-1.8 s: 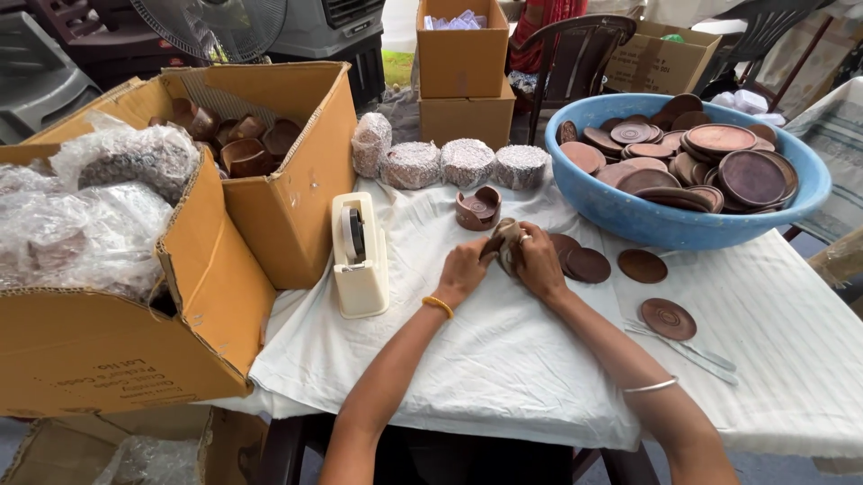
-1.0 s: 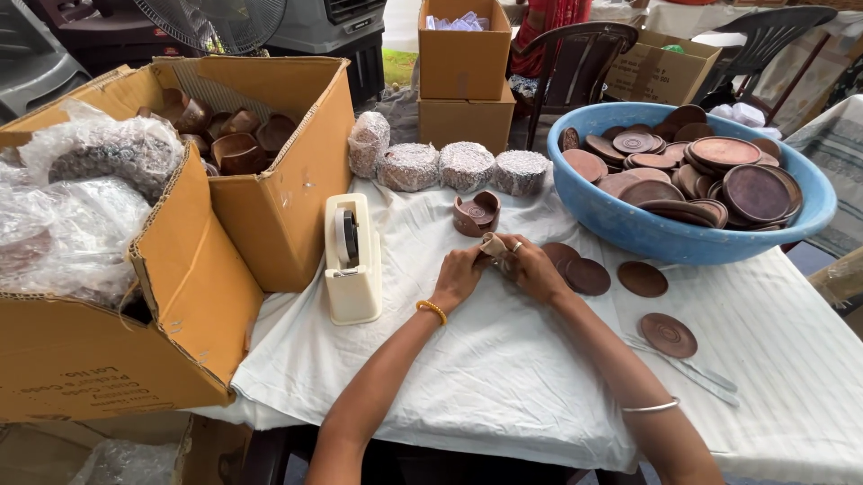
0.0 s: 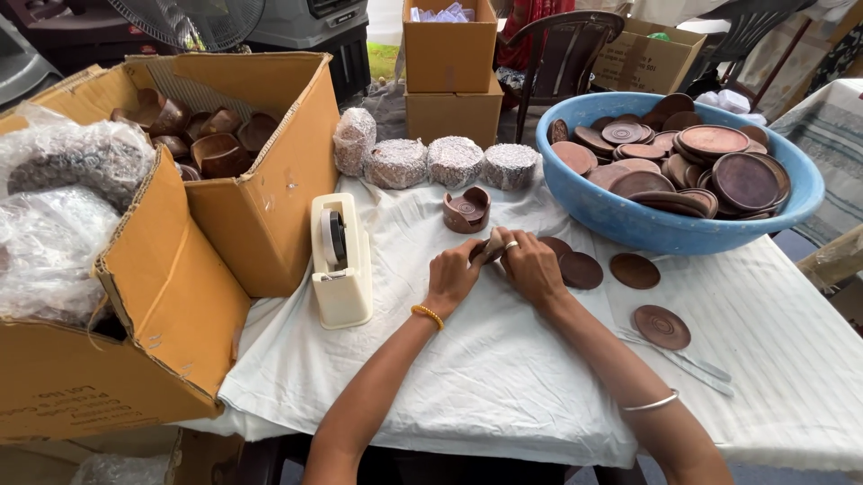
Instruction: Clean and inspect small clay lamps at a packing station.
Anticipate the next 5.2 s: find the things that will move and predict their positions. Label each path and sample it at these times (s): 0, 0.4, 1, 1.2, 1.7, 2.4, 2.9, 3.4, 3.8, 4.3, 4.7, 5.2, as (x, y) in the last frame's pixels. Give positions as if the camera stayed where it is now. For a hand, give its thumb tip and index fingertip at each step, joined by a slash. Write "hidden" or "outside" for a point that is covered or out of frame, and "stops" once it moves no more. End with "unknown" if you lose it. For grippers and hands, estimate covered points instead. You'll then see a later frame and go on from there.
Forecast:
small beige wiping cloth: (494, 245) (494, 240) (481, 238) (482, 245) (497, 240) (514, 245) (479, 251) (507, 244) (476, 240) (503, 240) (478, 237) (497, 240)
left hand: (486, 252)/(481, 247) (488, 254)/(482, 243) (491, 255)/(482, 252) (494, 258)/(485, 255) (492, 257)/(489, 248) (499, 268)/(487, 260) (479, 265)/(479, 246) (488, 257)/(481, 250) stops
right hand: (504, 251)/(504, 225) (503, 251)/(500, 231) (500, 255)/(493, 223) (497, 261)/(484, 227) (519, 249)/(505, 224) (515, 248)/(516, 245) (493, 260)/(476, 235) (511, 245)/(513, 243) (497, 259)/(472, 234) (516, 247)/(507, 228) (497, 258)/(472, 233) (501, 250)/(500, 235)

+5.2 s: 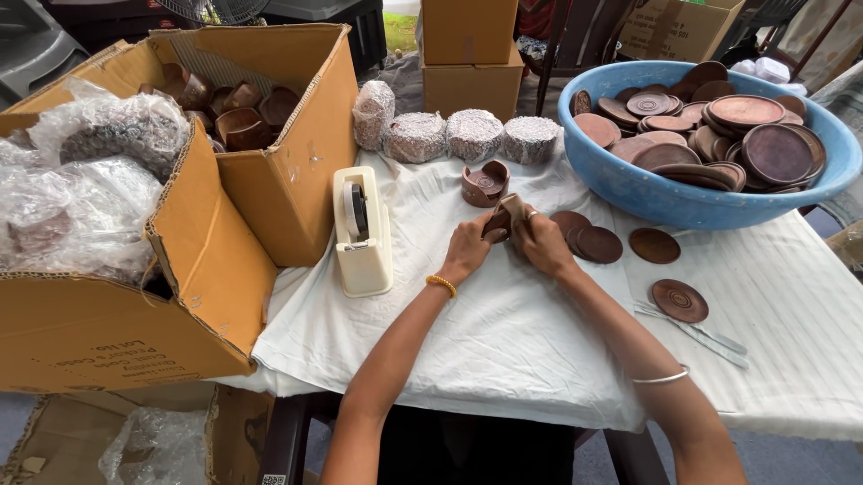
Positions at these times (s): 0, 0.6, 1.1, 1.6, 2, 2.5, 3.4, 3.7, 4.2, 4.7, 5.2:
small beige wiping cloth: (514, 212) (500, 213) (512, 211) (529, 213) (497, 213) (518, 211) (509, 212) (511, 204) (500, 215) (511, 213) (530, 218)
right hand: (519, 222)/(518, 207) (513, 225)/(496, 198) (533, 216)/(522, 196) (532, 214)/(532, 216) (516, 221)/(499, 200) (536, 218)/(531, 203) (525, 221)/(518, 201) (532, 222)/(526, 200) (528, 218)/(510, 196) (529, 215)/(523, 197) (532, 221)/(532, 217)

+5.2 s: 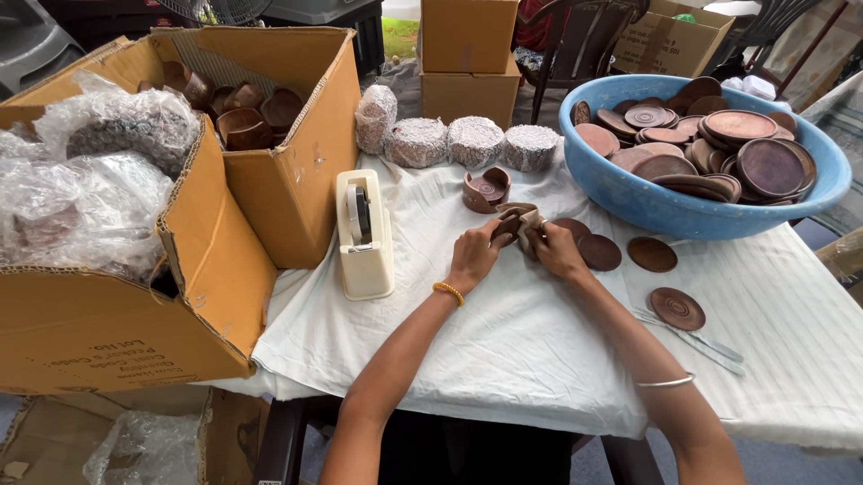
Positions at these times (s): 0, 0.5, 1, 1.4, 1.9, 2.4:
round brown clay dish: (507, 226) (496, 235) (490, 216) (493, 225) (485, 226) (499, 233)
small beige wiping cloth: (529, 229) (503, 227) (523, 231) (503, 233) (495, 225) (516, 224)
left hand: (510, 235)/(503, 224) (496, 240)/(497, 233) (484, 211)/(478, 205) (485, 204)/(507, 209) (465, 204)/(506, 209) (483, 208)/(521, 212)
right hand: (530, 232)/(530, 227) (521, 235)/(508, 207) (521, 228)/(519, 220) (507, 235)/(504, 220) (498, 243)/(491, 226) (511, 228)/(509, 202)

